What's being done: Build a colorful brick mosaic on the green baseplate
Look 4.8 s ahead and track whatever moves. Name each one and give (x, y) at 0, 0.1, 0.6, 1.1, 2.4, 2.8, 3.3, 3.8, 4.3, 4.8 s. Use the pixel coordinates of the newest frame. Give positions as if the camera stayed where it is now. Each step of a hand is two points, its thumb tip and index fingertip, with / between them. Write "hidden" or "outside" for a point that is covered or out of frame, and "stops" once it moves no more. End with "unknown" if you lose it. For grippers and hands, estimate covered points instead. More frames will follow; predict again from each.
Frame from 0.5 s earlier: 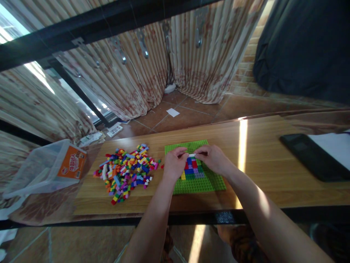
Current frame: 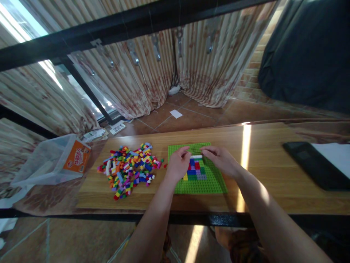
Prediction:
long white brick: hidden hidden hidden hidden (104, 165) (167, 155) (180, 158) (185, 159) (185, 159) (190, 162)
left hand: (189, 154)/(191, 148) (185, 150)/(188, 146) (181, 150)/(183, 144) (175, 152)/(177, 146) (105, 162)/(106, 165) (165, 158)/(170, 158) (178, 160)/(181, 162) (185, 163)/(185, 160) (182, 162)/(183, 164) (184, 162)/(187, 165)
right hand: (202, 152)/(197, 152) (204, 150)/(199, 153) (201, 150)/(199, 153) (193, 157)/(194, 159) (203, 145)/(201, 148) (201, 147)/(198, 149) (196, 151)/(193, 152) (198, 151)/(194, 154) (200, 151)/(196, 153) (200, 150)/(197, 151)

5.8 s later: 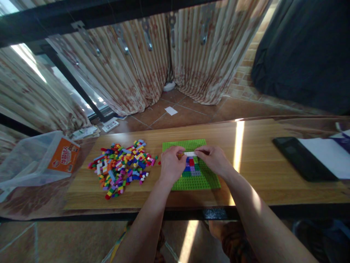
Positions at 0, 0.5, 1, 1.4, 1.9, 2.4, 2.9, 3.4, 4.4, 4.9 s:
blue brick: hidden hidden hidden hidden hidden hidden hidden (139, 165) (178, 172) (178, 171)
left hand: (184, 156)/(185, 151) (184, 154)/(187, 154) (183, 153)/(187, 154) (176, 152)/(180, 150) (179, 157)/(181, 154) (149, 149)/(152, 145) (130, 164)/(134, 160) (144, 170)/(142, 162) (175, 176)/(181, 170) (174, 175)/(181, 172)
right hand: (196, 151)/(193, 154) (196, 152)/(194, 155) (198, 150)/(197, 158) (197, 150)/(195, 154) (195, 152)/(193, 154) (201, 146)/(199, 148) (199, 147)/(198, 148) (198, 147)/(197, 149) (199, 145)/(197, 148) (197, 146)/(194, 149)

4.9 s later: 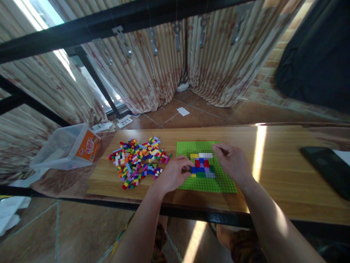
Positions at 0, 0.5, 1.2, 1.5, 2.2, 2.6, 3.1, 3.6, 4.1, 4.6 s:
orange brick: hidden hidden hidden hidden hidden hidden hidden hidden (124, 161) (170, 159)
left hand: (188, 174)/(195, 171) (195, 164)/(190, 160) (197, 166)/(188, 162) (197, 165)/(188, 160) (197, 173)/(189, 162) (197, 173)/(190, 163) (168, 154)/(170, 152) (121, 159)/(124, 156) (127, 163)/(126, 162) (168, 162)/(170, 161)
right hand: (214, 147)/(210, 150) (214, 148)/(210, 152) (211, 151)/(207, 153) (215, 149)/(211, 152) (213, 152)/(210, 154) (212, 154)/(211, 155) (210, 152)/(210, 154) (209, 153)/(209, 154) (210, 152)/(209, 153) (212, 148)/(209, 150)

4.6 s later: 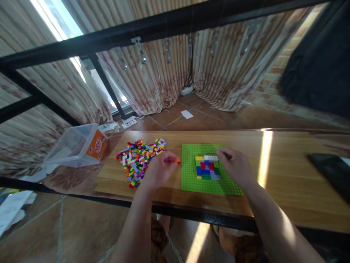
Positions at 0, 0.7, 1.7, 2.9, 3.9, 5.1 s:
orange brick: (177, 160) (207, 166) (203, 167) (207, 168) stops
left hand: (175, 164)/(177, 162) (208, 170)/(208, 167) (203, 166)/(201, 160) (203, 167)/(196, 158) (211, 170)/(197, 159) (151, 153)/(152, 152)
right hand: (218, 152)/(215, 154) (224, 152)/(219, 156) (219, 156)/(218, 151) (210, 165)/(214, 152) (215, 159)/(217, 155) (218, 157)/(219, 155)

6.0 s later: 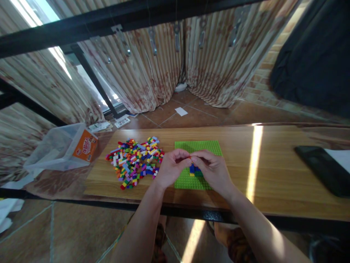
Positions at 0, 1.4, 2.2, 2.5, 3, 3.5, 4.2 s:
orange brick: (190, 156) (151, 153) (181, 160) (203, 158) (196, 168) (196, 167) (203, 160)
left hand: (196, 161)/(192, 159) (156, 153)/(155, 149) (183, 165)/(183, 156) (181, 160)/(183, 156) (187, 165)/(189, 159) (193, 166)/(190, 160) (188, 162)/(187, 157)
right hand: (193, 158)/(188, 158) (167, 164)/(161, 161) (183, 163)/(179, 163) (204, 159)/(201, 157) (198, 168)/(195, 168) (197, 168)/(195, 169) (206, 159)/(203, 159)

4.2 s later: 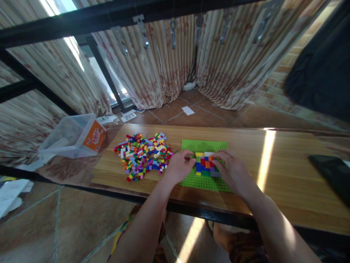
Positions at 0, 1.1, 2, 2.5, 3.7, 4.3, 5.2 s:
orange brick: (211, 159) (185, 167) (171, 168) (171, 168) (171, 168) hidden hidden
small lime green brick: hidden (162, 161) (163, 160) (172, 156) (179, 158) (207, 162) (202, 161)
left hand: (194, 160)/(194, 156) (160, 164)/(165, 162) (159, 163)/(161, 163) (172, 158)/(174, 158) (178, 157)/(181, 157) (190, 161)/(193, 162) (196, 163)/(197, 165)
right hand: (213, 159)/(210, 159) (186, 169)/(185, 169) (173, 170)/(171, 171) (177, 162)/(175, 159) (182, 161)/(179, 155) (211, 162)/(207, 164) (205, 164)/(202, 165)

